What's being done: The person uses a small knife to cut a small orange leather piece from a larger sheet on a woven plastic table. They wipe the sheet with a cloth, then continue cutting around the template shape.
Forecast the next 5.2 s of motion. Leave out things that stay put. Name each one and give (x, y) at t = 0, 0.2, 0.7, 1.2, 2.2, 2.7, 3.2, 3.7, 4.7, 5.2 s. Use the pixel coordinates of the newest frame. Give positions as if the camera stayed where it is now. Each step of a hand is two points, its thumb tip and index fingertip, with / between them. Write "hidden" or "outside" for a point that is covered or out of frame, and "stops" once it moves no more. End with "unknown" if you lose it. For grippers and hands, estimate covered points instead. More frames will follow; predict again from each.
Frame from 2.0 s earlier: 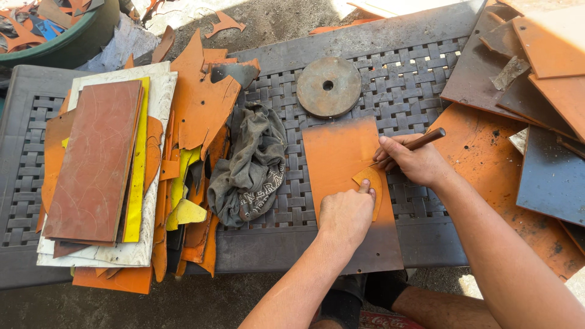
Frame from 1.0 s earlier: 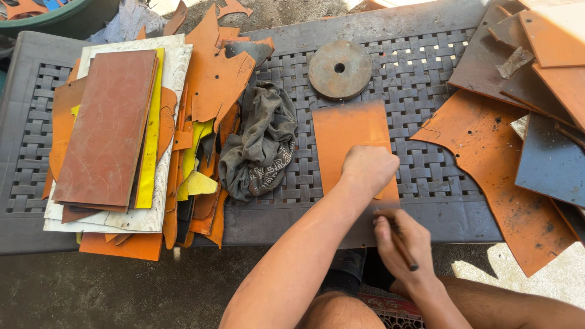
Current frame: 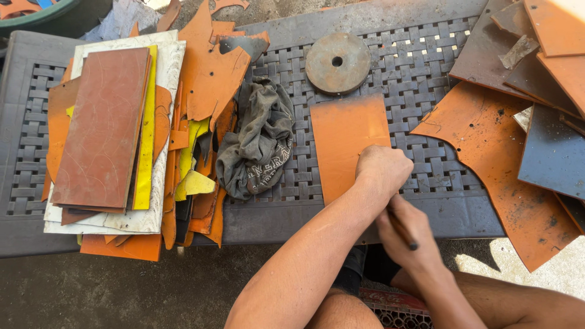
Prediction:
small knife with brown wooden handle: (400, 228) (484, 214) (380, 138) (376, 139) (376, 114) (374, 103) (480, 232) (420, 238) (416, 229) (412, 238)
small curved orange template: hidden hidden (375, 183) (373, 183) (370, 168) (372, 165) (373, 156) (343, 200) (340, 190) (343, 189)
rectangular orange sheet with gray ends: (353, 164) (353, 164) (353, 164) (353, 164) (353, 164) (353, 164) (353, 164) (362, 175) (361, 163) (366, 162)
left hand: (388, 179)/(390, 177) (386, 179)/(388, 178) (397, 186)/(396, 184) (387, 179)/(388, 186) (383, 180)/(378, 172) (387, 180)/(381, 171) (396, 183)/(392, 185) (347, 230)/(343, 214) (339, 219)/(329, 198) (338, 216)/(327, 194)
right hand: (383, 211)/(384, 203) (449, 172)/(445, 175) (355, 149)/(369, 163) (350, 153)/(369, 167) (352, 120)/(364, 138) (361, 113)/(379, 125) (450, 222)/(449, 213) (398, 263)/(417, 231) (398, 244)/(411, 237) (378, 253)/(408, 242)

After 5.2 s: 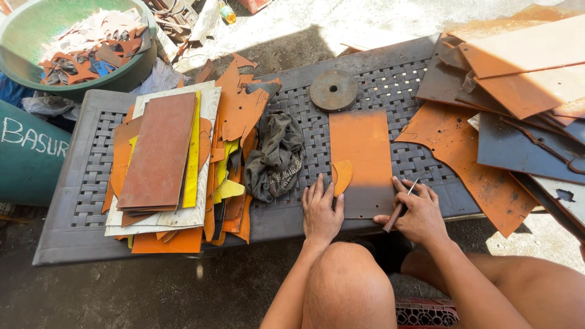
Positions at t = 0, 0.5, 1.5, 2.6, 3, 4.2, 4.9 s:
small curved orange template: (343, 175) (346, 202) (335, 192) (311, 176) (311, 177) (311, 170) (341, 189)
left hand: (341, 196)/(331, 182) (328, 208)/(325, 203) (327, 209)/(327, 194) (312, 188)/(307, 184) (314, 186)/(306, 179) (315, 186)/(310, 183) (334, 199)/(331, 197)
right hand: (375, 222)/(398, 211) (375, 224)/(399, 212) (376, 211)/(402, 205) (371, 213)/(394, 212) (377, 212)/(396, 185) (381, 205)/(399, 208) (388, 209)/(399, 210)

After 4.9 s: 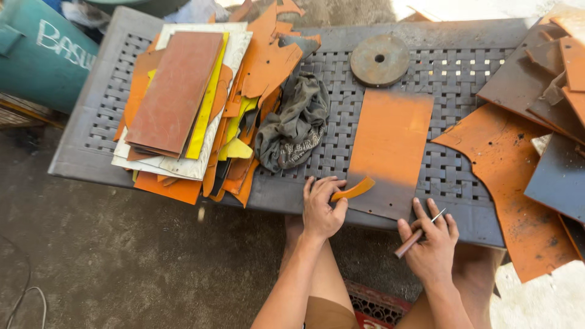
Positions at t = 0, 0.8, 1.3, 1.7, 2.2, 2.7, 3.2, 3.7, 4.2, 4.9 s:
small knife with brown wooden handle: (419, 234) (427, 238) (397, 221) (406, 212) (405, 208) stops
small curved orange template: (355, 190) (360, 197) (365, 205) (374, 189) (372, 187) (371, 188) stops
left hand: (343, 199)/(341, 196) (347, 201)/(345, 195) (362, 179)/(353, 193) (363, 178)/(356, 184) (376, 207)/(360, 181) (370, 210)/(360, 182) (364, 206)/(358, 184) stops
right hand: (400, 225)/(412, 229) (408, 224)/(422, 227) (373, 222)/(382, 198) (382, 206)/(386, 192) (383, 217)/(383, 194) (380, 217)/(381, 196) (379, 217)/(380, 197) stops

